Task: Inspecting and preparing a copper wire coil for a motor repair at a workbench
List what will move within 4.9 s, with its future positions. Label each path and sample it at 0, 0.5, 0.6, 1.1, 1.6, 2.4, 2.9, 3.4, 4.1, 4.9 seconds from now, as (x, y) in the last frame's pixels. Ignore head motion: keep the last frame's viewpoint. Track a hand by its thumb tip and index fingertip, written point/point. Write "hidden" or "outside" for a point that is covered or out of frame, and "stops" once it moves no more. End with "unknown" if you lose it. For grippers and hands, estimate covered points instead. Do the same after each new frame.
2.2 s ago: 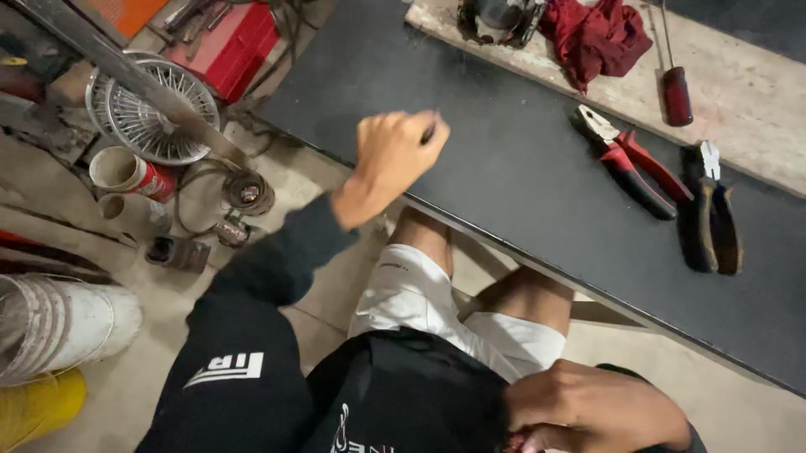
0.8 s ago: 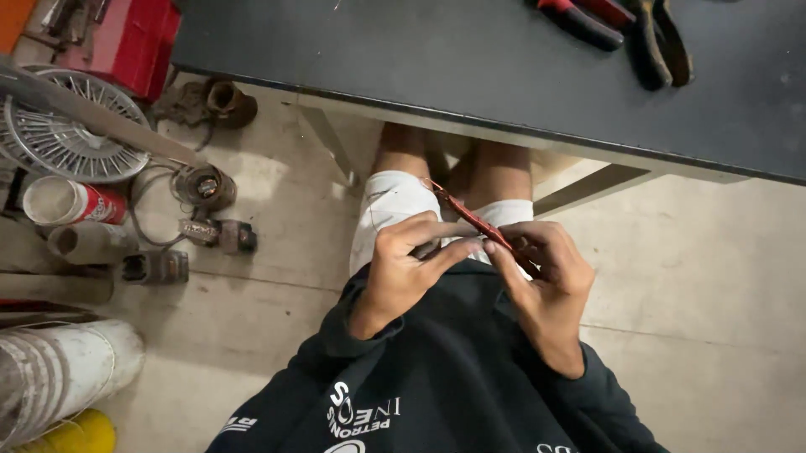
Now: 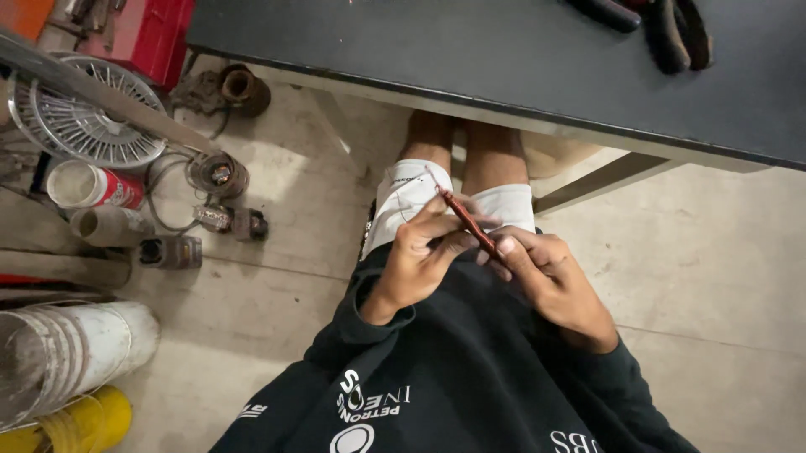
wound copper wire bundle: (481, 237) (488, 245) (485, 249) (487, 248) (480, 252) (480, 253) (477, 248) (480, 253) stops
left hand: (480, 234)/(489, 218) (493, 247)/(477, 232) (492, 252)/(484, 236) (472, 234)/(474, 234) (481, 247)/(478, 240) (477, 244)/(467, 236) (467, 236)/(472, 237) (476, 248)/(471, 240) (464, 238)/(474, 239) (471, 245)/(479, 246)
right hand: (503, 239)/(486, 268) (487, 258)/(491, 244) (489, 261)/(483, 249) (483, 265)/(499, 239) (503, 260)/(485, 258) (485, 264)/(486, 249) (500, 257)/(482, 247) (491, 264)/(486, 249) (487, 272)/(483, 250) (501, 265)/(487, 258)

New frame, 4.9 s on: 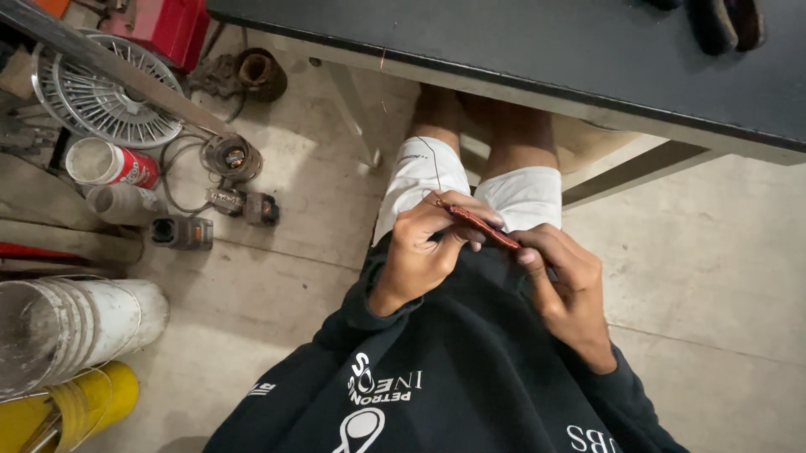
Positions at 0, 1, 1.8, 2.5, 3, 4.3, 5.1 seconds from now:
left hand: (490, 221)/(499, 222) (498, 253)/(503, 237) (501, 250)/(501, 233) (493, 238)/(505, 230) (497, 241)/(501, 229) (493, 235)/(495, 224) (488, 227)/(491, 217)
right hand: (521, 246)/(505, 239) (538, 250)/(515, 249) (510, 252)/(512, 235) (514, 252)/(498, 243) (512, 256)/(516, 244) (527, 248)/(506, 240) (516, 248)/(506, 237)

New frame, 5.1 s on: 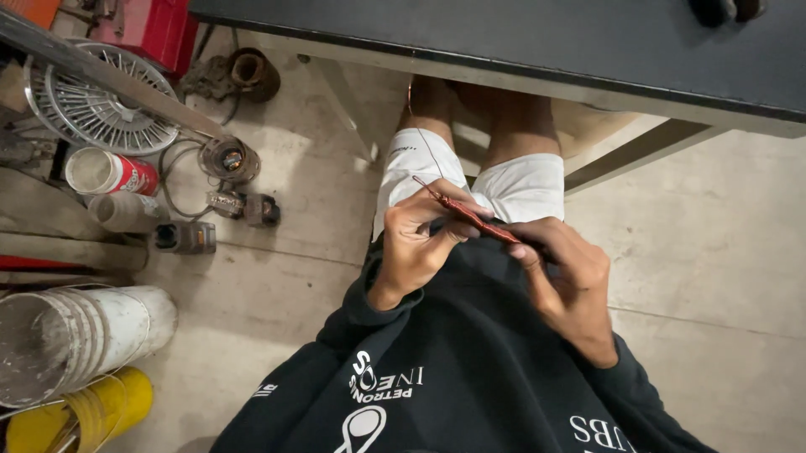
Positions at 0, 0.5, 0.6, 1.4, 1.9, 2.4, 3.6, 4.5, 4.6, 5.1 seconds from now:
left hand: (482, 222)/(485, 211) (491, 237)/(491, 214) (491, 242)/(491, 216) (496, 235)/(493, 220) (494, 233)/(482, 220) (487, 222)/(492, 217) (486, 224)/(483, 209) (496, 224)/(485, 218) (495, 223)/(485, 219) (492, 213)/(485, 207)
right hand: (513, 242)/(502, 231) (524, 236)/(509, 226) (529, 239)/(515, 227) (514, 239)/(508, 227) (511, 245)/(502, 228) (520, 234)/(498, 224) (512, 232)/(497, 223) (512, 230)/(504, 221) (512, 228)/(502, 220) (491, 234)/(505, 214)

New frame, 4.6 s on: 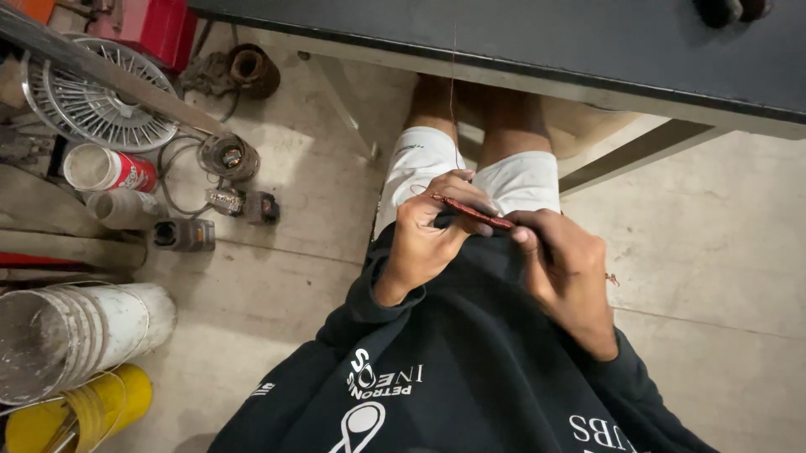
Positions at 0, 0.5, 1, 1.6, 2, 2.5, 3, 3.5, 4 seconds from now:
wound copper wire bundle: (501, 223) (506, 222) (488, 217) (491, 203) (484, 203) (489, 203) (497, 202) (480, 200) (488, 192)
left hand: (499, 221)/(489, 217) (496, 210)/(489, 205) (494, 217)/(492, 209) (485, 201)/(475, 188) (480, 198)/(483, 187) (479, 196)/(477, 189) (484, 200)/(479, 192) (483, 197)/(486, 190) (469, 184)/(465, 180)
right hand: (517, 226)/(506, 218) (495, 232)/(509, 213) (508, 219)/(487, 226) (496, 211)/(494, 200) (502, 204)/(484, 212) (482, 212)/(485, 192) (489, 207)/(503, 199) (485, 197)/(484, 220) (471, 202)/(487, 177)

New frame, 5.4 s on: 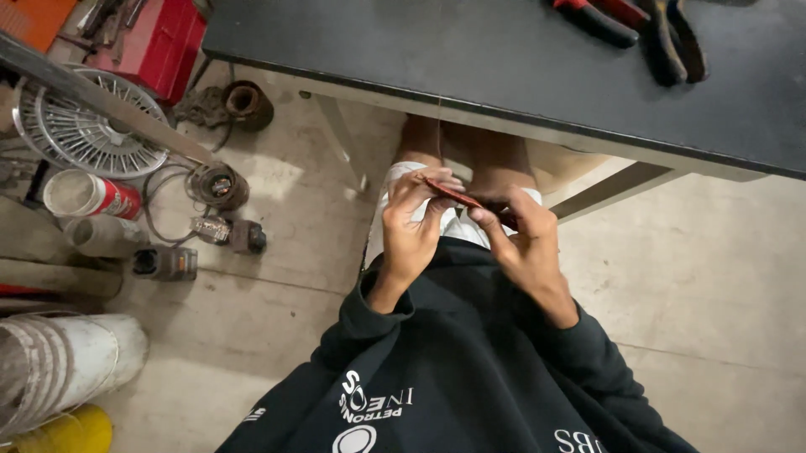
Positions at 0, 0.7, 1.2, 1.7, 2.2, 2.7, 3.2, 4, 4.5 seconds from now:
wound copper wire bundle: (474, 204) (472, 202) (490, 183) (482, 168) (483, 155) (486, 154) (486, 143) (487, 142) (496, 138)
left hand: (456, 196)/(459, 193) (460, 190)/(466, 177) (473, 182)/(468, 169) (480, 169)/(485, 158) (478, 158)/(471, 147) (472, 147)/(474, 136) (471, 138)/(471, 133) (470, 139)/(468, 131) (472, 139)/(470, 126)
right hand: (472, 209)/(477, 197) (486, 193)/(486, 229) (478, 187)/(481, 173) (494, 167)/(477, 177) (484, 161)/(483, 145) (501, 146)/(486, 163) (479, 151)/(486, 135) (479, 146)/(485, 133) (492, 131)/(499, 146)

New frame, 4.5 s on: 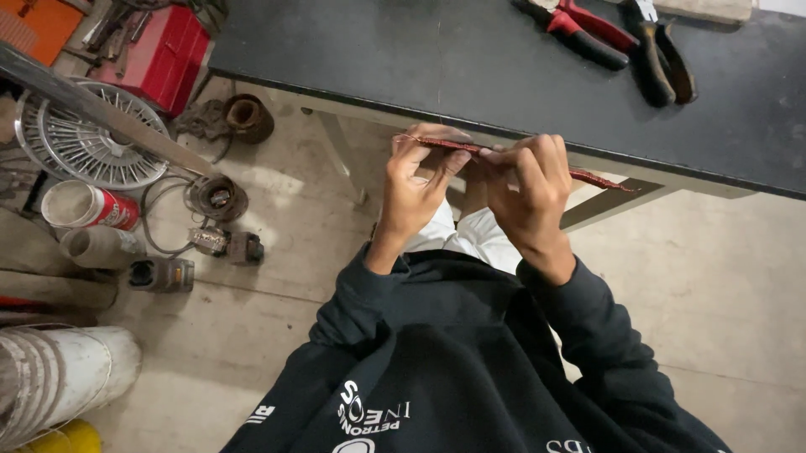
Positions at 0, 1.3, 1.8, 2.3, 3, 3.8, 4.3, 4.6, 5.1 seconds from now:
wound copper wire bundle: (491, 152) (473, 148) (498, 76) outside outside outside outside outside outside
left hand: (468, 153)/(466, 141) (468, 139)/(473, 134) (463, 61)/(470, 57) outside outside outside outside outside outside
right hand: (487, 145)/(494, 160) (476, 139)/(487, 173) (480, 97)/(500, 48) outside outside outside outside outside outside

